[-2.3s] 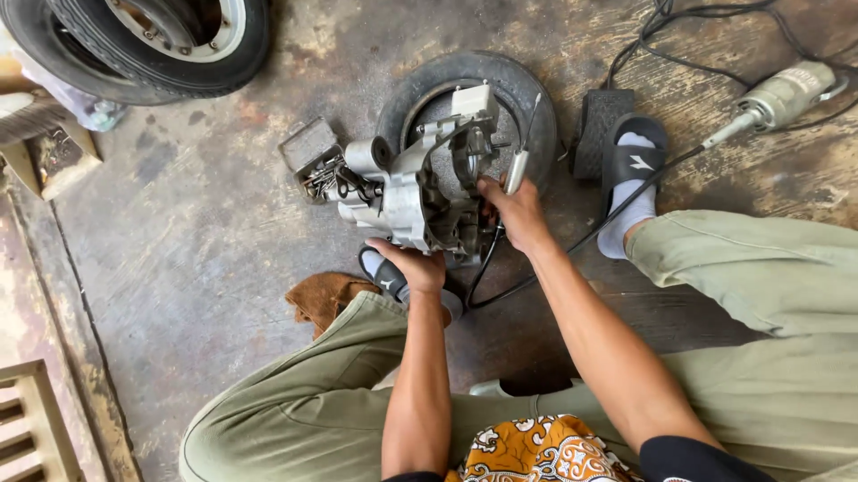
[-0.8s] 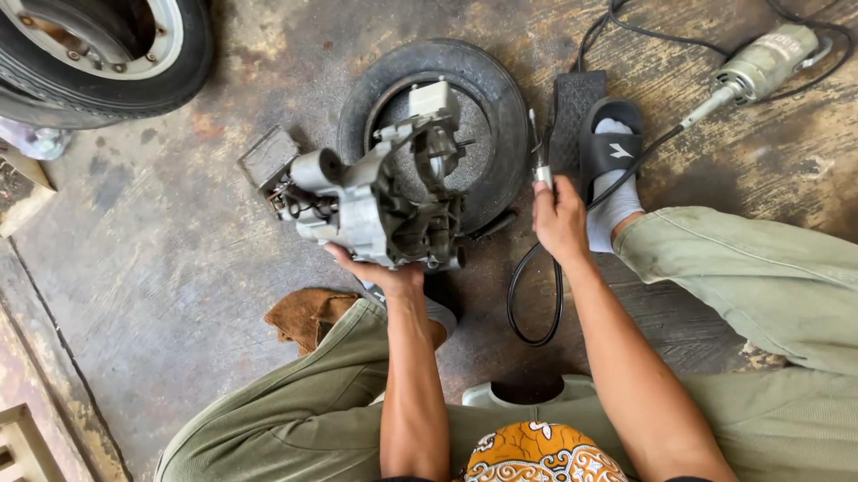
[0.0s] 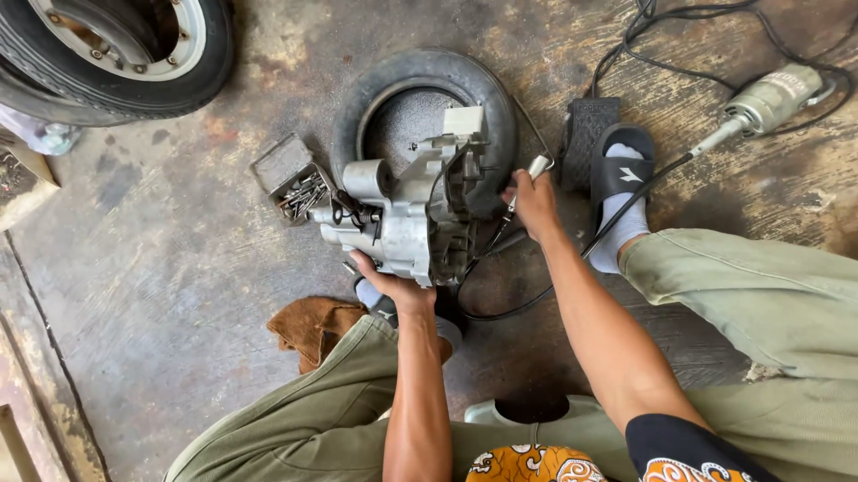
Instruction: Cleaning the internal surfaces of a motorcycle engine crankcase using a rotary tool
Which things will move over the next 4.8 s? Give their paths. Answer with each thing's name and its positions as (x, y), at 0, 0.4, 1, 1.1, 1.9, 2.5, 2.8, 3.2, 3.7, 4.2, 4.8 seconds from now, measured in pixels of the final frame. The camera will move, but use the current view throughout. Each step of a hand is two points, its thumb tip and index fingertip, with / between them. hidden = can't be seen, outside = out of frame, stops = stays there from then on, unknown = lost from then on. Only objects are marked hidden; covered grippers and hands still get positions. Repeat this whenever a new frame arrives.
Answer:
silver engine crankcase: (409, 214) (410, 196) stops
flexible-shaft rotary tool handpiece: (527, 181) (531, 188) (508, 217) (504, 214) (491, 201) stops
left hand: (345, 247)/(367, 215) (357, 217)/(379, 197) (356, 217)/(376, 192) (356, 219)/(375, 194) (371, 223)/(367, 212) (399, 225)/(369, 223) (397, 224)/(368, 222) (398, 225)/(391, 214) (370, 236)/(382, 204) (386, 226)/(371, 217) (371, 236)/(384, 206)
right hand: (519, 170)/(523, 175) (521, 179)/(519, 182) (499, 217)/(499, 216) (496, 215)/(496, 214) (484, 203)/(483, 210) (483, 205)/(484, 212) (483, 206)/(485, 214) (484, 205)/(487, 215) stops

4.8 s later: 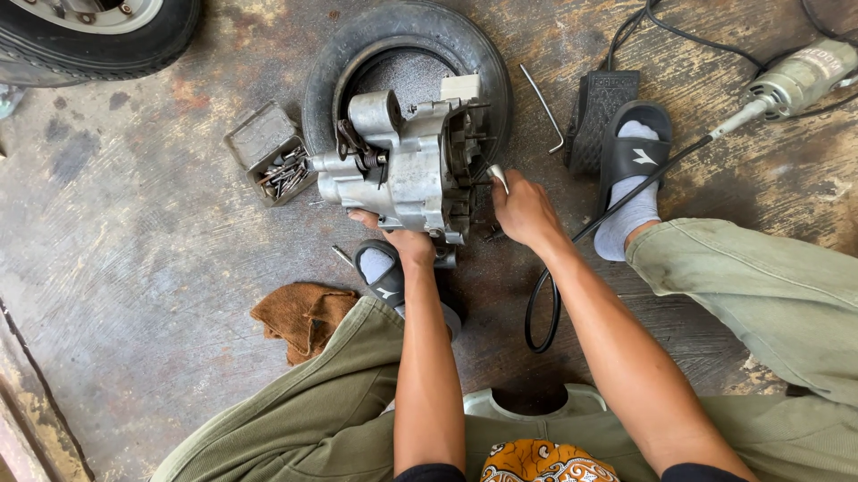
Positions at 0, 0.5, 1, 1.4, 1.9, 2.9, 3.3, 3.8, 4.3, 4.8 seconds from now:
left hand: (365, 222)/(377, 185) (375, 216)/(373, 188) (376, 217)/(372, 192) (382, 209)/(374, 188) (395, 203)/(400, 183) (385, 213)/(384, 197) (384, 215)/(375, 200) (401, 207)/(362, 208) (397, 209)/(361, 214) (393, 211)/(364, 206)

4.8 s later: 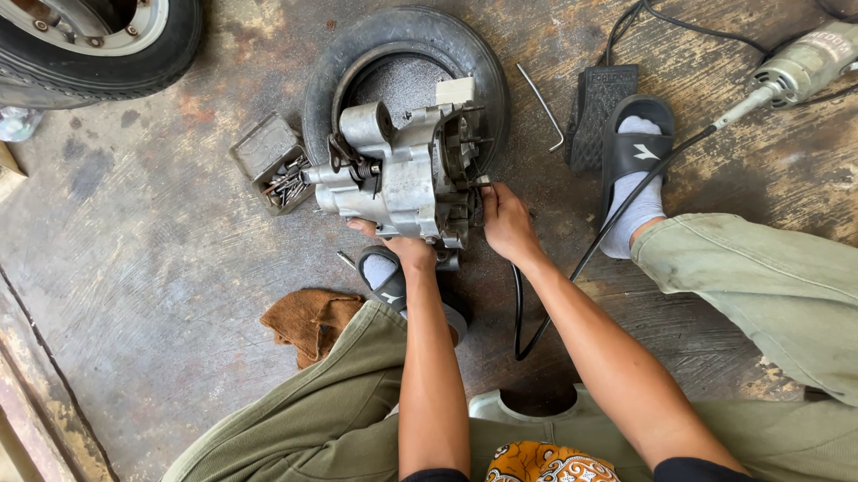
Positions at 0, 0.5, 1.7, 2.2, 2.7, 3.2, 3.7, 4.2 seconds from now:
left hand: (390, 216)/(363, 211) (389, 221)/(379, 203) (373, 223)/(370, 206) (371, 223)/(372, 202) (363, 227)/(378, 199) (387, 215)/(361, 216) (379, 219)/(367, 210) (360, 233)/(388, 192)

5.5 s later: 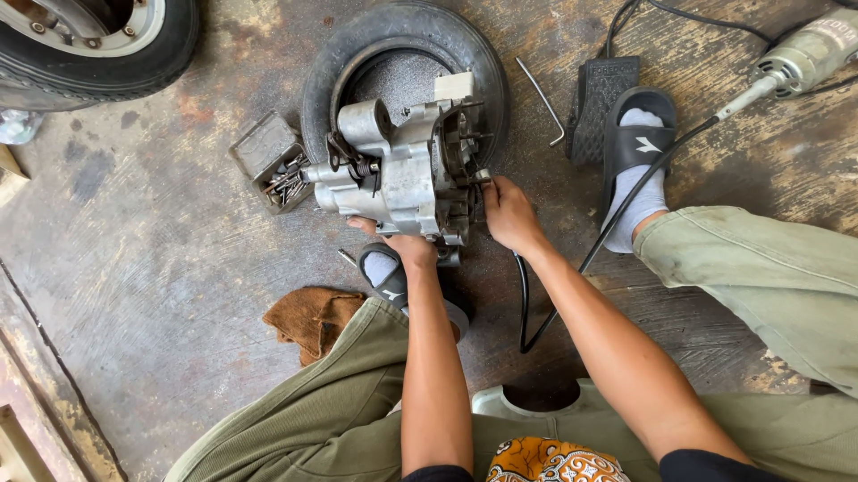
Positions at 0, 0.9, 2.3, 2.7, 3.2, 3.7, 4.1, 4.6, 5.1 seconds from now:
left hand: (368, 227)/(379, 196) (365, 229)/(377, 196) (363, 231)/(383, 196) (368, 226)/(377, 198) (359, 235)/(385, 194) (383, 218)/(374, 205) (362, 231)/(381, 195) stops

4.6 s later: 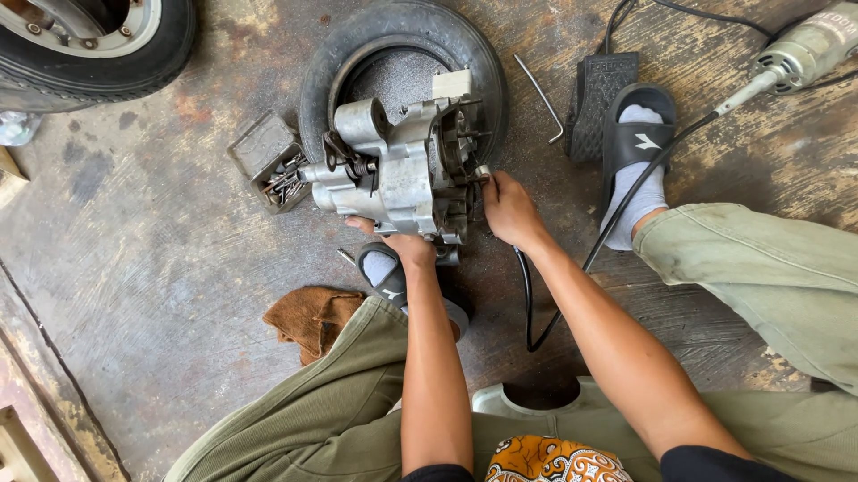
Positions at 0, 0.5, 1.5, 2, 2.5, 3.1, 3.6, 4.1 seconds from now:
left hand: (370, 222)/(371, 200) (365, 226)/(372, 197) (367, 222)/(364, 203) (368, 218)/(366, 196) (365, 223)/(376, 192) (359, 231)/(379, 190) (393, 208)/(396, 189) (368, 222)/(361, 201)

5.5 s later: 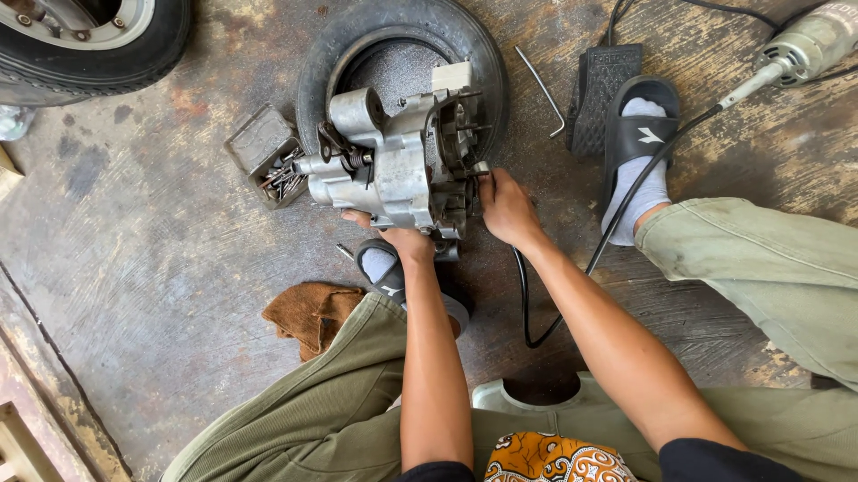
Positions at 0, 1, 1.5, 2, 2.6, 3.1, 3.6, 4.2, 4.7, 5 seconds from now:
flexible-shaft rotary tool handpiece: (483, 171) (491, 168) (492, 158) (487, 151) (482, 145) (481, 145) (484, 148) (494, 161) stops
left hand: (375, 210)/(368, 195) (402, 198)/(392, 187) (378, 211)/(370, 197) (371, 215)/(383, 192) (381, 213)/(386, 197) (362, 228)/(375, 189) (379, 220)/(378, 198) (365, 224)/(379, 196) (391, 209)/(377, 205) (391, 208)/(383, 202)
right hand: (481, 183)/(480, 194) (488, 180)/(489, 189) (492, 168)/(494, 173) (490, 167)/(496, 175) (489, 168)/(494, 173) (487, 167)/(491, 170) (483, 164)/(490, 171) (492, 177)/(494, 174) (495, 175)/(492, 173) (493, 180)/(485, 174)

